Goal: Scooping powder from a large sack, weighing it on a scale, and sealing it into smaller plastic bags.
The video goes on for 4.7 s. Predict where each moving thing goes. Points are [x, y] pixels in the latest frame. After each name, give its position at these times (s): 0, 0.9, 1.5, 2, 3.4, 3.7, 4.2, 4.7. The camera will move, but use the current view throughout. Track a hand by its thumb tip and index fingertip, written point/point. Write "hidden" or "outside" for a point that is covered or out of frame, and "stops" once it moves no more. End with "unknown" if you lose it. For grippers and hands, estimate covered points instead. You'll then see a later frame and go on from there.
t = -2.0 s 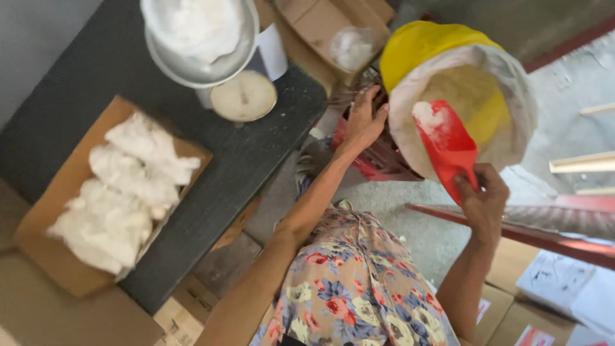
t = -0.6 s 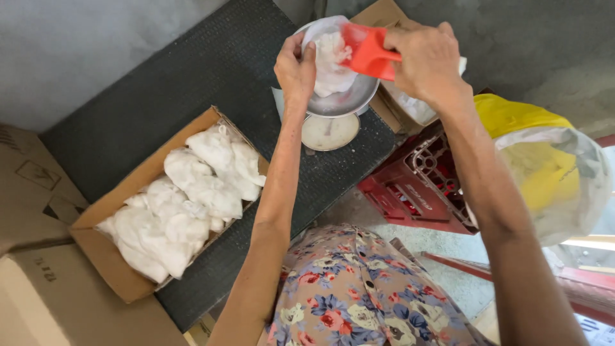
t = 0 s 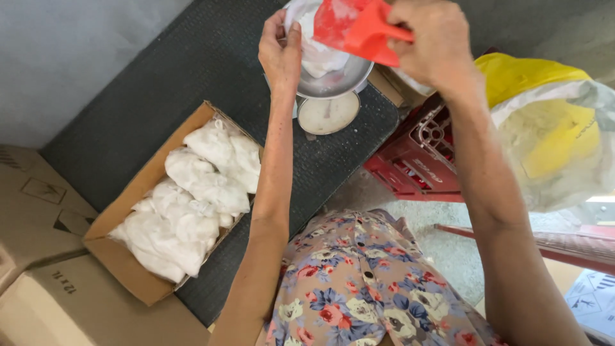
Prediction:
red plastic scoop: [354, 29] [513, 156] [510, 159] [511, 158] [514, 138] [512, 139] [513, 149] [494, 137]
clear plastic bag of white powder: [317, 43] [285, 15] stops
large yellow and white sack: [546, 133] [546, 133] [543, 128] [565, 142] [535, 127] [533, 119] [539, 120] [543, 121]
left hand: [294, 27]/[285, 14] [418, 93]/[416, 74] [484, 124]/[469, 91] [515, 131]/[517, 115] [465, 147]/[452, 128] [456, 133]/[442, 108] [487, 108]/[492, 84] [487, 116]/[494, 93]
right hand: [396, 46]/[396, 29] [520, 181]/[532, 174] [515, 182]/[523, 172] [511, 179]/[520, 173] [504, 159]/[518, 151] [509, 161]/[522, 154] [513, 174]/[518, 166] [493, 159]/[504, 152]

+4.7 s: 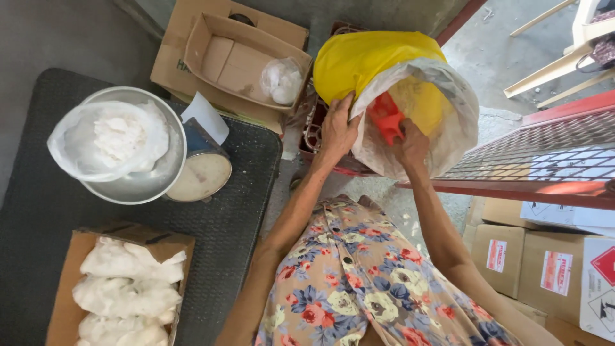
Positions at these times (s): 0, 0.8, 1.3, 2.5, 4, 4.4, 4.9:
red plastic scoop: [385, 116] [383, 117] [383, 115] [275, 133] [320, 136] [387, 123] [379, 111]
large yellow and white sack: [399, 104] [402, 99] [399, 92] [385, 101] stops
left hand: [359, 114]/[351, 92] [354, 104]/[344, 86] [351, 113]/[335, 99] [141, 172]/[106, 171] [123, 169]/[90, 162] [338, 128]/[343, 121] [370, 119]/[381, 116]
right hand: [396, 135]/[401, 125] [397, 134]/[401, 125] [400, 134]/[404, 127] [304, 148]/[304, 137] [347, 155]/[347, 147] [399, 140]/[406, 126] [406, 134]/[395, 114]

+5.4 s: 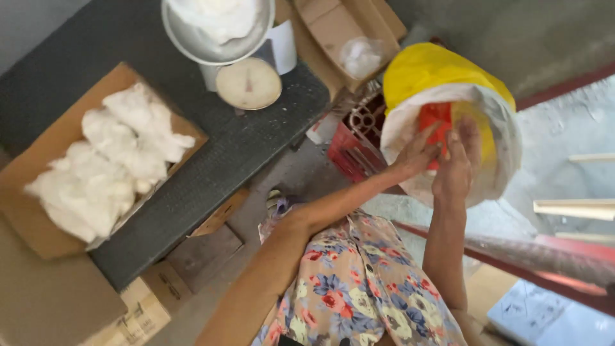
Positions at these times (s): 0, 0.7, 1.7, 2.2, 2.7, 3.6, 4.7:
clear plastic bag of white powder: [219, 15] [219, 15] [203, 20] [188, 15] [217, 34] [254, 58] [247, 75]
left hand: [438, 144]/[440, 126] [177, 57]/[164, 36] outside outside unknown
right hand: [455, 137]/[466, 120] [264, 30]/outside outside outside outside [239, 54]/[235, 16] [219, 29]/[214, 22]

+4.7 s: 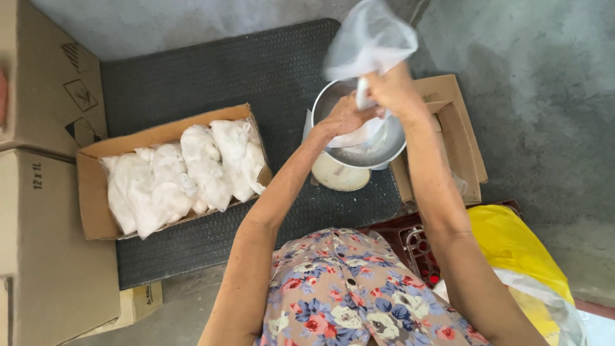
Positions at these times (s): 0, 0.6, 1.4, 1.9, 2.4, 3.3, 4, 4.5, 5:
clear plastic bag of white powder: [359, 117] [356, 116] [352, 121] [358, 101] [371, 113] [355, 112] [367, 153] [371, 128] [379, 112]
left hand: [384, 114]/[377, 98] [371, 113]/[367, 98] [359, 111]/[357, 95] [362, 119]/[350, 83] [370, 132]/[360, 93] [363, 99]/[364, 91] [382, 137]/[385, 133] [359, 114]/[363, 112] [368, 111]/[371, 109]
right hand: [366, 76]/[364, 69] [450, 76]/[445, 76] [365, 106]/[370, 101] [380, 78]/[382, 77] [373, 95]/[372, 93] [402, 115]/[395, 125] [415, 99]/[411, 102] [393, 106]/[388, 91] [374, 118]/[375, 113]

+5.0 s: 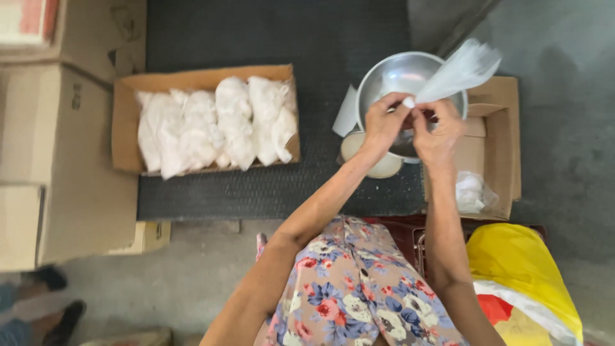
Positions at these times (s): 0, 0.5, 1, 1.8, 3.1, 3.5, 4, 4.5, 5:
clear plastic bag of white powder: [423, 104] [412, 118] [411, 124] [407, 118] [308, 117] [253, 104] [232, 115] [238, 98] [238, 98]
metal weighing bowl: [411, 104] [411, 104] [411, 104] [411, 104] [411, 104] [411, 104] [411, 104] [397, 81] [388, 38]
left hand: [410, 99]/[413, 98] [412, 106]/[414, 100] [412, 110]/[415, 103] [405, 104]/[404, 110] [278, 106]/[295, 92] [222, 111]/[218, 93] [229, 122]/[217, 102] [350, 81]/[344, 80] [331, 59]/[321, 52]
right hand: [416, 108]/[420, 104] [424, 102]/[425, 101] [424, 105]/[419, 107] [415, 117]/[419, 111] [312, 99]/[315, 85] [268, 97]/[272, 91] [267, 147]/[272, 134] [328, 198]/[336, 186] [430, 259]/[447, 258]

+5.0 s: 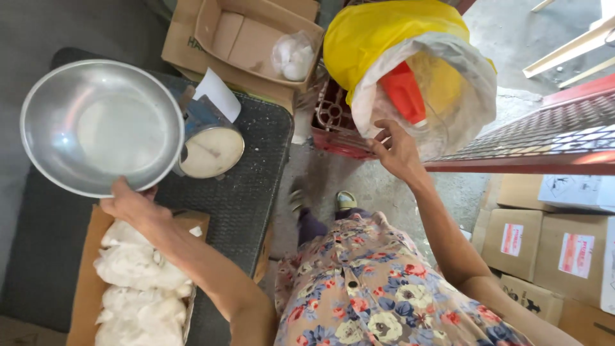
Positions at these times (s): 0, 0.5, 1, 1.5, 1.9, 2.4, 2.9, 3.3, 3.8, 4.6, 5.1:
metal weighing bowl: [102, 128] [355, 74] [450, 96] [434, 76] [427, 65] [426, 62] [446, 51] [450, 51] [429, 106] [108, 141] [140, 135]
large yellow and white sack: [411, 79] [448, 82] [414, 75] stops
left hand: [122, 177]/[117, 179] [317, 115]/[304, 98] [408, 114]/[433, 83] [387, 102]/[398, 73] [386, 93]/[385, 65] [386, 86]/[381, 63] [402, 90]/[401, 58] [406, 91]/[406, 61] [401, 129]/[415, 105] [104, 189]/[101, 177] [106, 189]/[98, 189]
right hand: [368, 143]/[375, 124] [392, 114]/[388, 105] [506, 82]/[475, 68] [465, 82]/[454, 70] [421, 96]/[426, 65] [405, 109]/[404, 90] [405, 102]/[406, 86] [402, 103]/[404, 85] [411, 87]/[417, 76] [380, 110]/[387, 105] [426, 125]/[434, 118]

